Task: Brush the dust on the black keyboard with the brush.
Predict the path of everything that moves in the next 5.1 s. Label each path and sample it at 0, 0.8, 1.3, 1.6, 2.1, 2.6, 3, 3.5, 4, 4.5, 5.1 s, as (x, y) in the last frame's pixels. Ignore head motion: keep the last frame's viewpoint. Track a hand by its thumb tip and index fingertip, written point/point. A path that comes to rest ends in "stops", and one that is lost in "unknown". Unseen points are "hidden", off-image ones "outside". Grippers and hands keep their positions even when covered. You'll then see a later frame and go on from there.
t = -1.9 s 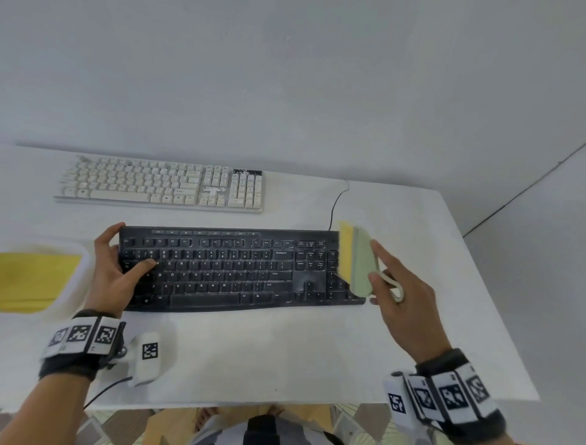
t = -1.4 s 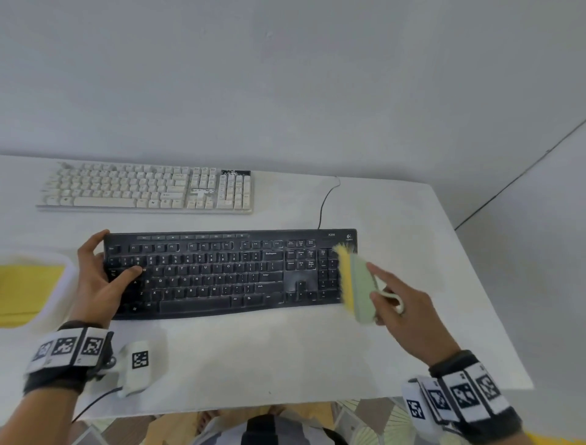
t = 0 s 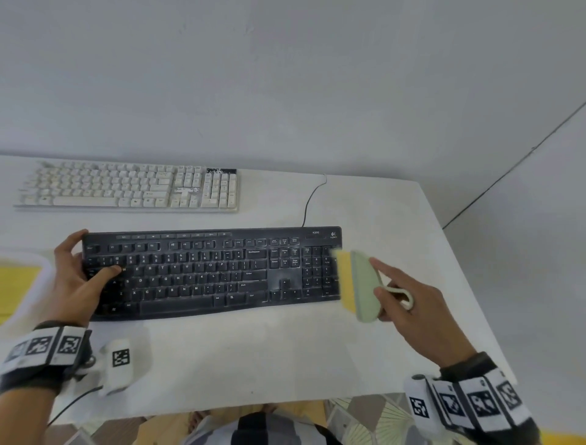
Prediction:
green brush with yellow bristles: (361, 285) (325, 295) (347, 302) (348, 277) (317, 303) (305, 289) (297, 288) (267, 253) (249, 240) (217, 276) (183, 283)
left hand: (115, 267)/(92, 233) (115, 267)/(90, 233) (114, 267)/(91, 234) (115, 267)/(93, 235) (119, 267)/(91, 232) (118, 266)/(84, 232) (117, 268)/(83, 234) (117, 268)/(83, 232) (112, 265)/(82, 232) (53, 243)/(80, 229) (55, 241)/(82, 228)
right hand: (379, 290)/(370, 260) (355, 321)/(332, 293) (376, 331)/(342, 307) (375, 295)/(358, 263) (327, 288)/(315, 262) (317, 280)/(305, 251) (307, 274)/(296, 246) (282, 253)/(280, 219) (261, 253)/(261, 217) (225, 293)/(224, 254) (195, 288)/(196, 251)

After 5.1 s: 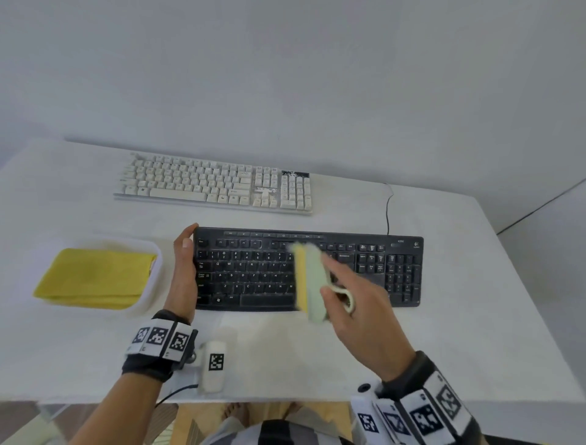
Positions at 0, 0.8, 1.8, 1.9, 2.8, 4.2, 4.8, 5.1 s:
green brush with yellow bristles: (311, 281) (281, 272) (241, 300) (238, 268) (208, 279) (277, 249) (302, 295) (324, 265)
right hand: (324, 286)/(322, 252) (294, 280)/(293, 245) (246, 300)/(241, 270) (250, 279)/(249, 245) (214, 280)/(207, 247) (292, 261)/(293, 224) (312, 297)/(303, 263) (336, 273)/(333, 238)

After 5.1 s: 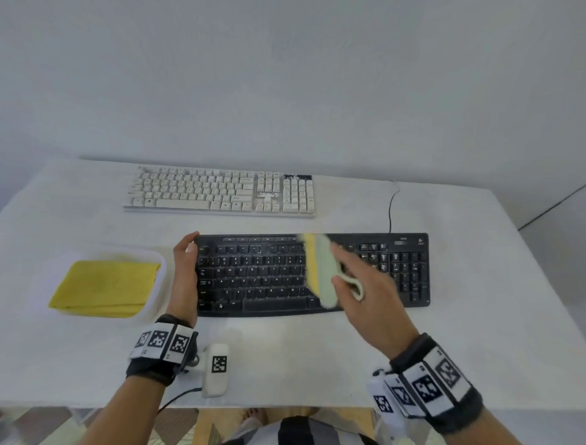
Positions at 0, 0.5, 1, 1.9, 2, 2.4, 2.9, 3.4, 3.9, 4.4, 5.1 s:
green brush with yellow bristles: (321, 269) (345, 298) (384, 286) (415, 272) (419, 307) (412, 304) (388, 317) (384, 288) (370, 314) (386, 308) (394, 309)
left hand: (189, 242)/(199, 230) (194, 238)/(199, 230) (196, 238)/(203, 229) (202, 235)/(202, 230) (202, 235)/(203, 228) (204, 237)/(203, 230) (202, 237)/(203, 229) (201, 238)/(202, 230) stops
right hand: (333, 276)/(330, 241) (356, 303)/(344, 270) (401, 283)/(390, 250) (432, 281)/(425, 248) (430, 300)/(419, 276) (425, 301)/(412, 272) (396, 312)/(385, 280) (396, 300)/(391, 265) (404, 345)/(366, 324) (423, 347)/(381, 321) (430, 347)/(390, 318)

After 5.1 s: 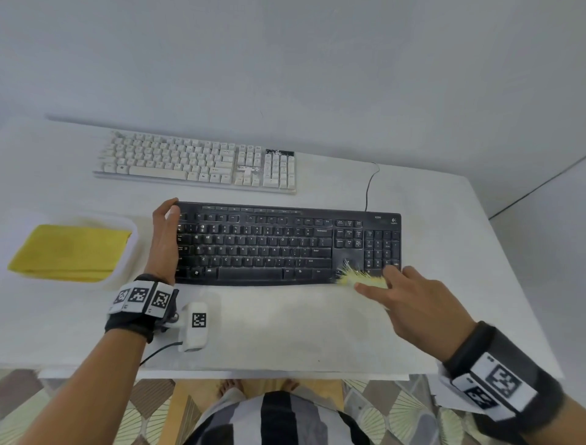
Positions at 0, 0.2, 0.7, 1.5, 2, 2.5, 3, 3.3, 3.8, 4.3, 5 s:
green brush with yellow bristles: (363, 282) (349, 260) (357, 268) (360, 286) (352, 284) (360, 285) (357, 258) (348, 288) (355, 280) (338, 263) (360, 286)
right hand: (394, 317)/(359, 289) (369, 287)/(355, 253) (374, 273)/(371, 245) (390, 318)/(356, 291) (385, 324)/(350, 292) (389, 325)/(355, 292) (375, 267)/(371, 236) (361, 287)/(353, 261) (370, 278)/(364, 248) (357, 283)/(344, 250) (390, 327)/(356, 293)

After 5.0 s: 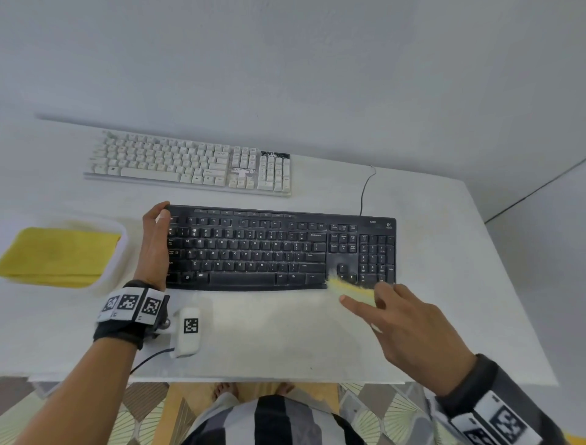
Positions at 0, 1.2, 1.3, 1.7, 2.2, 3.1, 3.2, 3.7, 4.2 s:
green brush with yellow bristles: (353, 293) (345, 302) (348, 272) (334, 283) (341, 290) (320, 290) (335, 291) (342, 266) (349, 261)
right hand: (384, 335)/(350, 300) (357, 294)/(349, 265) (364, 277)/(362, 248) (353, 310)/(333, 278) (374, 324)/(340, 299) (352, 324)/(316, 300) (363, 330)/(329, 303) (362, 294)/(347, 261) (367, 272)/(366, 242)

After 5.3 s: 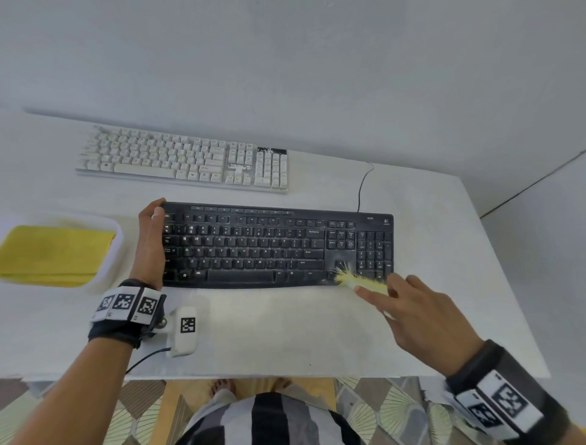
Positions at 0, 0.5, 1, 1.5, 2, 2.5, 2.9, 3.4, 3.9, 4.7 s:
green brush with yellow bristles: (364, 284) (343, 291) (346, 287) (368, 300) (383, 288) (385, 249) (378, 256) (359, 225) (346, 251) (385, 272)
right hand: (394, 326)/(361, 293) (374, 333)/(341, 300) (367, 315)/(349, 284) (380, 290)/(371, 264) (397, 279)/(388, 252) (403, 252)/(400, 222) (395, 254)/(387, 225) (372, 232)/(372, 201) (356, 251)/(351, 220) (400, 276)/(391, 248)

